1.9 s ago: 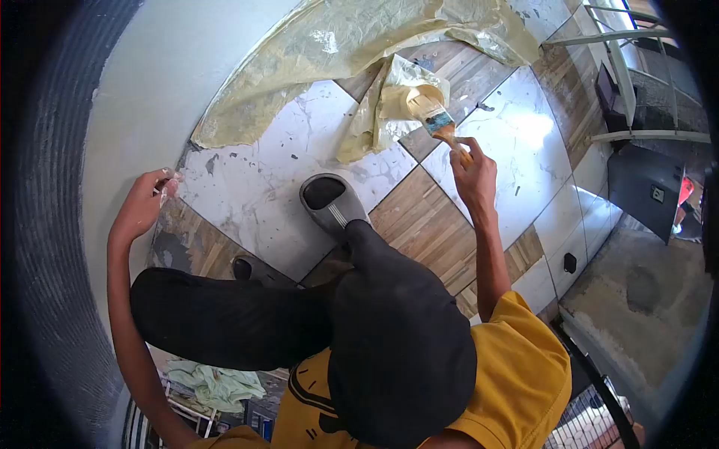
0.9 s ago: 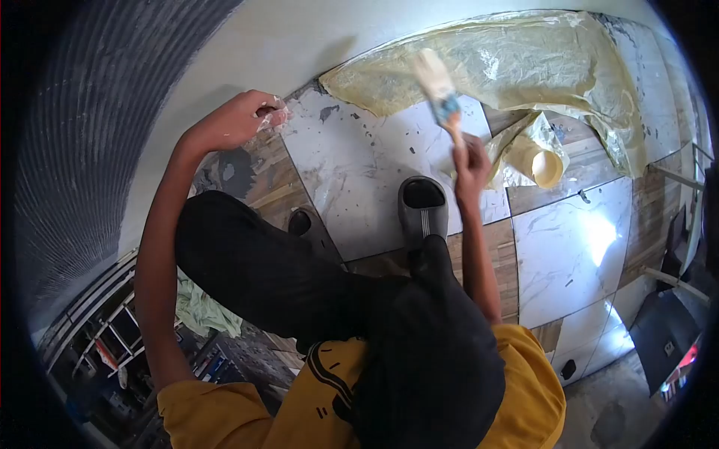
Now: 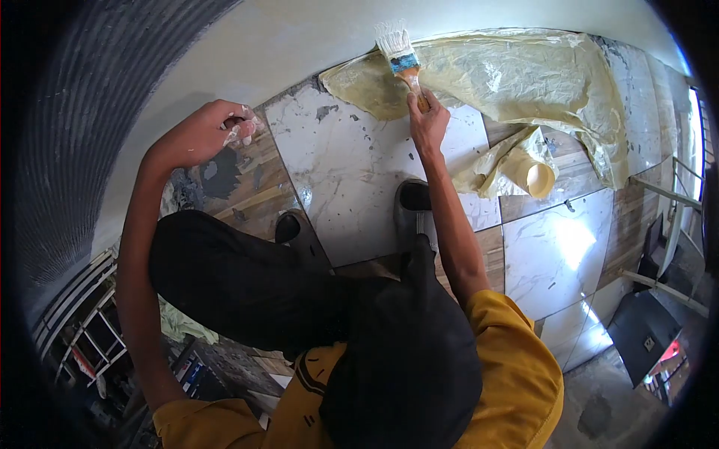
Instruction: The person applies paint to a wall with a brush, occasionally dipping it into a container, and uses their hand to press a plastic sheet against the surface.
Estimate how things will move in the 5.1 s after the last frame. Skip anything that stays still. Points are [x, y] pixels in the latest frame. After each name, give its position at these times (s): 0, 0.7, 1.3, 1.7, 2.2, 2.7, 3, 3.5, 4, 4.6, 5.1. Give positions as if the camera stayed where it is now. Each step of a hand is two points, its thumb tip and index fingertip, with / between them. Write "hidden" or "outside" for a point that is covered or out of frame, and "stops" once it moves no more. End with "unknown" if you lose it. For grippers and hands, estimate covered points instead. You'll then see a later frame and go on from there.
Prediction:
wooden-handled paintbrush with blue ferrule: [404, 65] [428, 78] [449, 66] [413, 76] [424, 83] [416, 42] [453, 69] [394, 71] [399, 79] [397, 95] [358, 54]
left hand: [251, 124]/[250, 127] [253, 120]/[256, 121] [244, 120]/[250, 116] [257, 120]/[253, 107] [240, 117]/[247, 110] [260, 119]/[255, 108] [260, 119]/[260, 110] [257, 116]/[254, 111] [262, 121]/[258, 110] [247, 116]/[251, 109] [250, 114]/[251, 113]
right hand: [412, 93]/[419, 89] [436, 109]/[444, 103] [452, 100]/[449, 99] [433, 103]/[420, 103] [443, 111]/[429, 110] [448, 83]/[429, 86] [447, 118]/[440, 114] [404, 101]/[411, 107] [418, 104]/[400, 112] [422, 122]/[406, 130] [384, 85]/[368, 97]

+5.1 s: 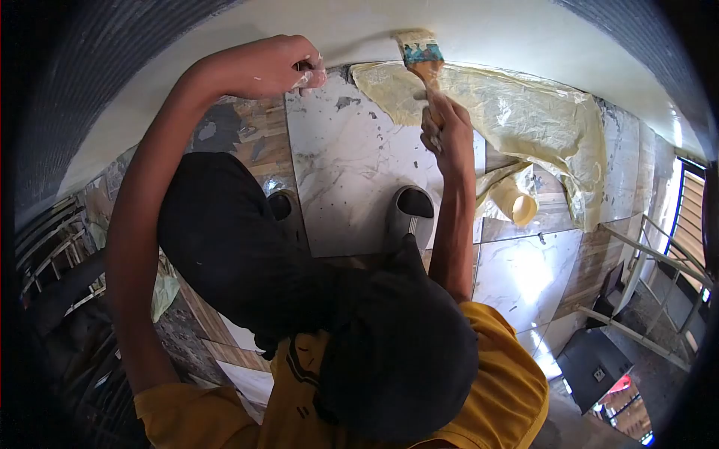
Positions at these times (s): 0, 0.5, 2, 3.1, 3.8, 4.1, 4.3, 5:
wooden-handled paintbrush with blue ferrule: [424, 59] [415, 71] [381, 55] [384, 87] [440, 159] [527, 246] stops
left hand: [317, 75]/[310, 76] [324, 87]/[310, 81] [298, 102]/[295, 102] [222, 150]/[227, 140] [312, 143]/[322, 146] [314, 145]/[326, 149] [320, 147]/[333, 150] [345, 144]/[355, 146]
right hand: [437, 94]/[418, 99] [415, 114]/[417, 108] [383, 96]/[387, 99] [387, 120]/[391, 127] [427, 200]/[417, 200] [509, 275]/[509, 275] [517, 264]/[520, 264] [516, 273]/[507, 263]

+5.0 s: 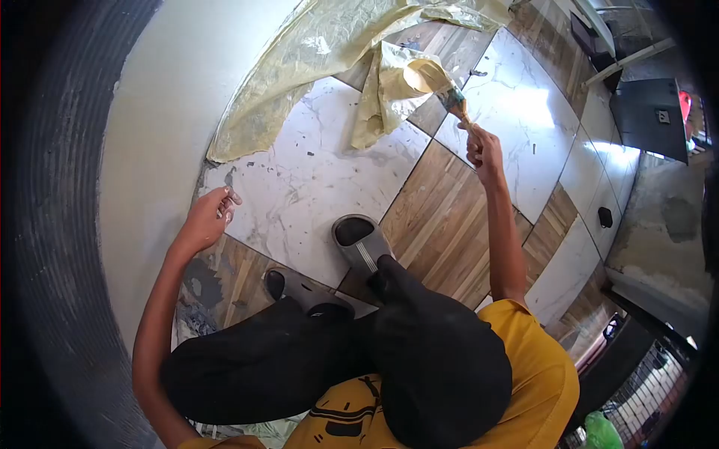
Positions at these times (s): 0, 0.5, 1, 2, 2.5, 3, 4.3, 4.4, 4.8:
wooden-handled paintbrush with blue ferrule: [453, 100] [427, 97] [175, 172] [226, 143] [228, 145] [275, 86] [239, 121] [235, 128] [223, 157]
long yellowish plastic sheet: [326, 43] [326, 43] [326, 43] [326, 43] [326, 43] [326, 43] [288, 71] [278, 82] [252, 112]
left hand: [227, 214]/[235, 206] [247, 238]/[250, 228] [228, 305]/[229, 295] [238, 355]/[234, 343] [240, 343]/[236, 330] [247, 178]/[235, 158] [252, 161]/[237, 143] [248, 168]/[232, 150] [233, 198]/[218, 180]
right hand: [476, 125]/[460, 127] [436, 124]/[432, 133] [205, 192]/[201, 173] [253, 156]/[245, 163] [254, 152]/[245, 167] [297, 102]/[286, 115] [261, 125]/[260, 143] [258, 134]/[257, 151] [243, 160]/[245, 174]

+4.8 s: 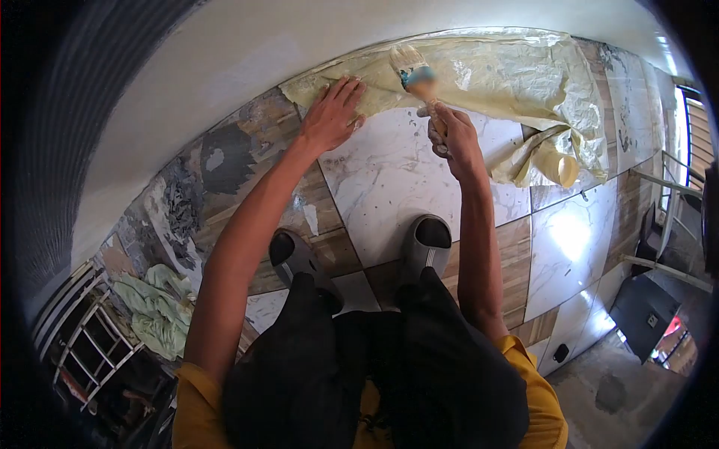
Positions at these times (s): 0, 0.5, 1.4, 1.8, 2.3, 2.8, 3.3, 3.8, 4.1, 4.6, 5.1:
wooden-handled paintbrush with blue ferrule: [419, 80] [404, 52] [424, 36] [403, 19] [366, 16] [325, 29] [394, 49] [407, 71] [384, 52] [382, 39] [419, 42]
left hand: [362, 115]/[363, 85] [353, 126]/[346, 93] [275, 205]/[272, 189] [242, 204]/[236, 192] [251, 210]/[248, 200] [254, 209]/[251, 200] [258, 212]/[254, 203] [262, 213]/[257, 205] [267, 213]/[263, 203] [235, 189]/[233, 177] [263, 213]/[264, 201]
right hand: [439, 104]/[421, 115] [425, 76]/[408, 87] [432, 99]/[444, 83] [410, 74]/[429, 59] [380, 73]/[400, 55] [345, 83]/[364, 63] [395, 98]/[413, 84] [413, 120]/[424, 108] [395, 90]/[402, 88] [393, 81]/[401, 77] [427, 86]/[435, 82]

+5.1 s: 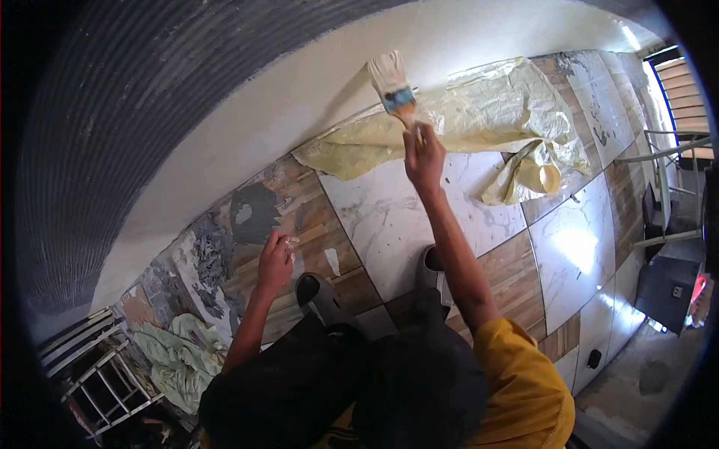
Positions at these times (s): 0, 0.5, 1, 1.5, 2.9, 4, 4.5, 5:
wooden-handled paintbrush with blue ferrule: [398, 100] [400, 120] [400, 116] [419, 122] [405, 124] [406, 108] [408, 111] [413, 120]
left hand: [292, 251]/[293, 241] [295, 256]/[296, 247] [304, 255]/[305, 247] [301, 257]/[303, 250] [263, 253]/[267, 242] [270, 257]/[273, 244] [274, 256]/[277, 244] [277, 256]/[279, 245]
right hand: [409, 132]/[415, 128] [412, 140]/[416, 140] [412, 136]/[402, 141] [429, 142]/[416, 149] [413, 139]/[412, 149] [413, 124]/[413, 128] [414, 123]/[402, 128] [419, 134]/[411, 141]

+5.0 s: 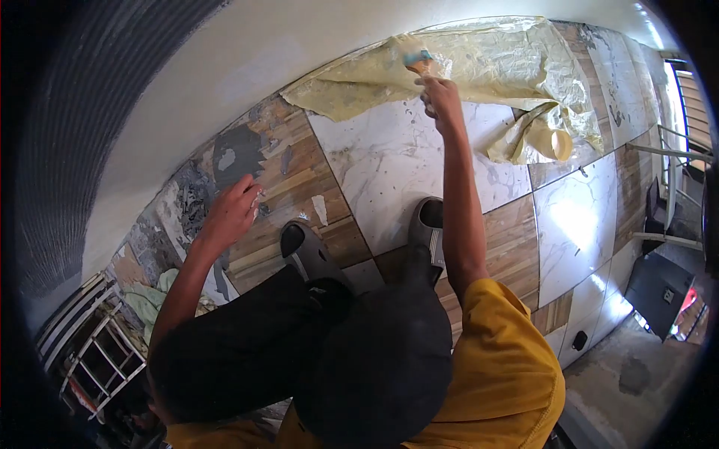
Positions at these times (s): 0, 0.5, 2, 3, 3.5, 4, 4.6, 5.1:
wooden-handled paintbrush with blue ferrule: [418, 59] [430, 54] [398, 69] [356, 17] [384, 43] [371, 57] [345, 35] outside
long yellowish plastic sheet: [461, 63] [461, 63] [443, 66] stops
left hand: [256, 204]/[258, 192] [262, 198]/[263, 184] [368, 113]/[358, 86] [302, 152]/[298, 130] [227, 183]/[225, 165] [246, 189]/[246, 169] [244, 184]/[245, 165] [255, 176]/[255, 160]
right hand: [424, 74]/[414, 82] [441, 77]/[427, 83] [422, 88]/[407, 95] [369, 60]/[381, 45] [398, 86]/[407, 70] [385, 94]/[393, 84] [360, 77]/[367, 62] [437, 38]/[442, 33]

